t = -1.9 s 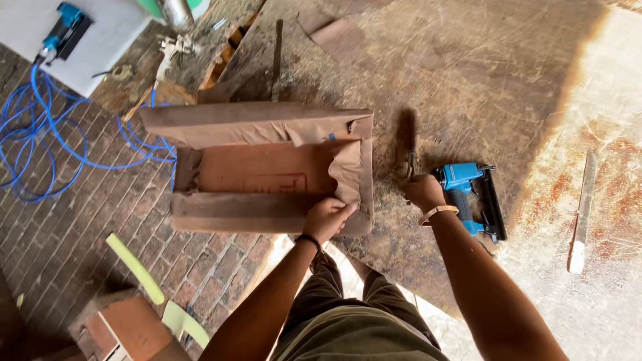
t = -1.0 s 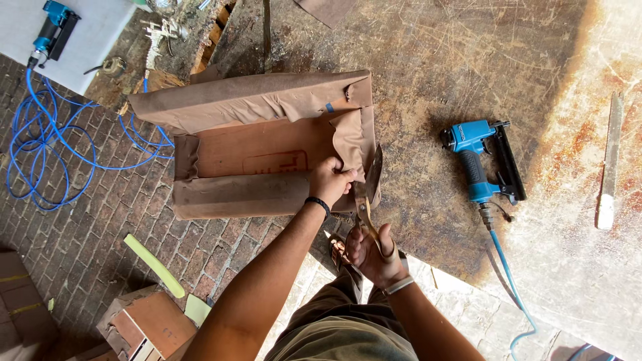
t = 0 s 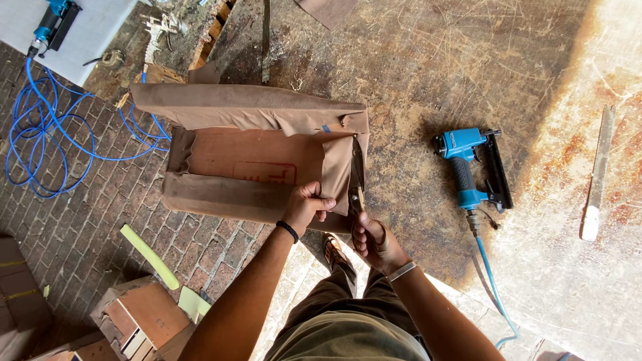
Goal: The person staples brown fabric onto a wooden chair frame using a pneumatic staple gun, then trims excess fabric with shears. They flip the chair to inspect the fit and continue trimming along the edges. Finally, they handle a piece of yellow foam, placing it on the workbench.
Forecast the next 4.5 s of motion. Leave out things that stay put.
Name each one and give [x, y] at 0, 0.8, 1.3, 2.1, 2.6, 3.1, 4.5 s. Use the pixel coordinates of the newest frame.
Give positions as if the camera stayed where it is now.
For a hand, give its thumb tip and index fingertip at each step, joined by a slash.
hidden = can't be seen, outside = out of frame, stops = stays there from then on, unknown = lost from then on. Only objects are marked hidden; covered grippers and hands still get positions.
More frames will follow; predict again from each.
brown fabric-covered wooden armrest panel: [261, 155] [259, 159] [256, 159] [258, 159] [256, 156] [254, 155] [246, 142]
large metal shears: [358, 199] [359, 205] [361, 216] [368, 204] [387, 205] [382, 196] [357, 118]
long strip of excess brown fabric: [337, 168] [340, 182] [334, 185] [338, 184] [340, 176] [338, 179] [340, 165]
left hand: [331, 201]/[326, 203] [345, 162]/[344, 166] [340, 160]/[342, 165] [343, 162]/[347, 164] [342, 153]/[346, 154] [341, 156]/[345, 156] [330, 117]/[327, 129]
right hand: [366, 215]/[367, 233] [378, 226]/[367, 247] [368, 242]/[376, 261] [370, 232]/[380, 244] [401, 223]/[407, 244] [388, 221]/[402, 233] [380, 133]/[389, 142]

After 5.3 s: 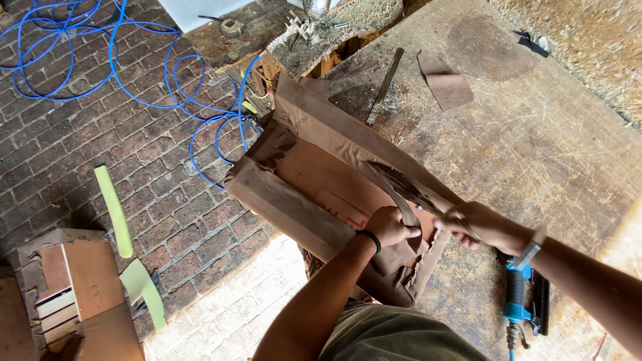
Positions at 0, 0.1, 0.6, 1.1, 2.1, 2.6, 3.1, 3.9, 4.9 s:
brown fabric-covered wooden armrest panel: [336, 189] [335, 188] [336, 181] [336, 181] [336, 181] [336, 181] [336, 181] [336, 181] [349, 185]
large metal shears: [421, 201] [413, 194] [396, 187] [388, 182] [328, 142] [306, 127] [305, 124] [336, 144] [341, 176]
long strip of excess brown fabric: [403, 233] [405, 234] [397, 241] [382, 237] [370, 222] [369, 221] [367, 222] [337, 224] [376, 241]
left hand: [417, 234]/[410, 225] [417, 235]/[410, 227] [404, 243]/[388, 232] [350, 155]/[350, 161] [354, 171]/[354, 176] [355, 185]/[353, 187] [353, 195]/[355, 196] [251, 139]/[256, 138] [232, 148]/[209, 143]
right hand: [437, 220]/[439, 233] [425, 212]/[430, 224] [408, 201]/[424, 209] [416, 196]/[418, 208] [358, 161]/[367, 171] [341, 141]/[357, 154] [343, 139]/[363, 150] [383, 166]/[392, 181] [367, 203]/[384, 216]

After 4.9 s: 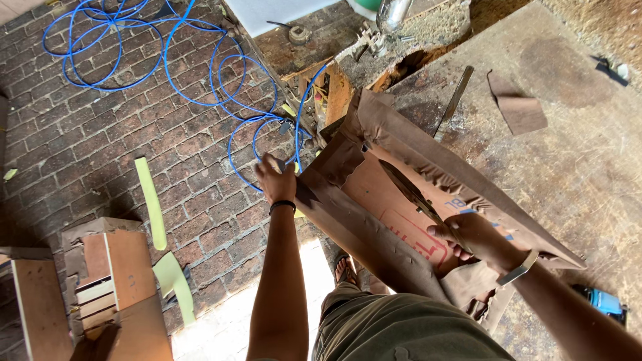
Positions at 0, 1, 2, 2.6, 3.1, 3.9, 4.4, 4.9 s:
brown fabric-covered wooden armrest panel: [411, 209] [453, 235] [464, 232] [477, 236] [520, 217] [458, 258] [460, 257] [459, 237]
large metal shears: [426, 208] outside outside outside outside outside outside hidden
long strip of excess brown fabric: [466, 284] [574, 326] [436, 329] [383, 272] [383, 272] hidden hidden hidden
left hand: [290, 159]/[267, 152] [337, 217]/[340, 212] [403, 302]/[399, 310] [362, 195]/[352, 170] [406, 109]/[397, 104] [390, 168]/[369, 155] [482, 258]/[489, 235] [439, 249]/[439, 215]
right hand: [432, 230]/[447, 245] outside outside [635, 238]/outside outside outside [474, 270]/[498, 248] [497, 197]/[500, 183]

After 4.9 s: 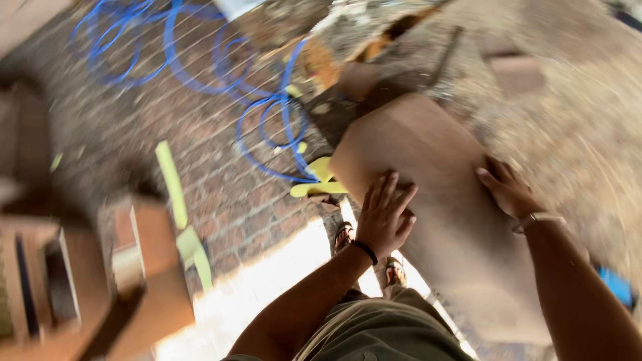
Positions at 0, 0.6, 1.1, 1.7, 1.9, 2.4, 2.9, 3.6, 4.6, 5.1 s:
brown fabric-covered wooden armrest panel: [446, 211] [360, 169] [229, 230] [189, 206] [175, 175] [168, 96] outside outside outside outside
left hand: [411, 219]/[410, 187] [321, 240]/[332, 232] [159, 328]/[184, 298] [107, 281]/[132, 261] [77, 234]/[108, 215] [62, 120]/[91, 107] outside outside outside outside
right hand: [481, 169]/[490, 155] [381, 132]/[391, 131] [204, 199]/[215, 194] [155, 177]/[168, 180] [139, 135]/[147, 140] [134, 43]/[155, 51] outside outside outside unknown

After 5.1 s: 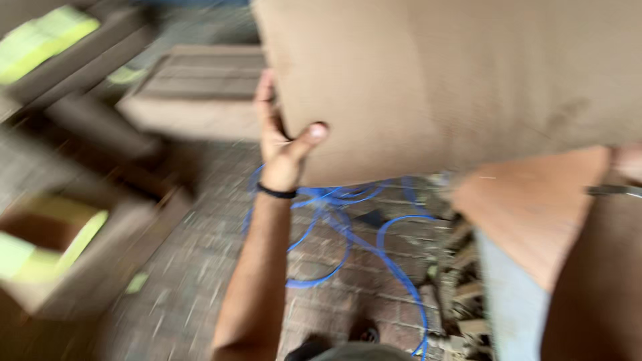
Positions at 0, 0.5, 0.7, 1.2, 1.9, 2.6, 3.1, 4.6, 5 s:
brown fabric-covered wooden armrest panel: [451, 80] [173, 314] outside outside outside outside outside outside outside
left hand: [324, 128]/[270, 73] outside outside outside outside outside outside outside outside

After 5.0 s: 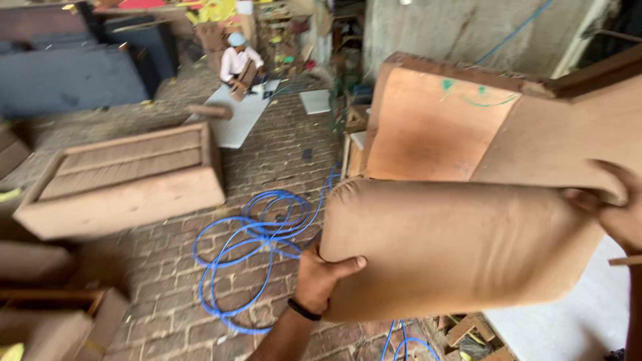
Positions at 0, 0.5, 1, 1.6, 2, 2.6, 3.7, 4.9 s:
brown fabric-covered wooden armrest panel: [461, 246] [479, 121] [493, 98] [482, 106] [464, 112] [483, 101] [483, 107] [471, 103]
left hand: [363, 264]/[355, 232] [370, 80]/[378, 78] [415, 44]/[415, 54] [404, 42]/[415, 53] [403, 59]/[424, 73] [409, 107]/[434, 102] [423, 127]/[447, 117] [410, 114]/[436, 104]
right hand: [557, 202]/[585, 173] [634, 127]/[623, 144] [622, 62]/[622, 83] outside [518, 109]/[553, 100] [528, 121]/[564, 129] [472, 106]/[524, 101] [502, 120]/[536, 135]

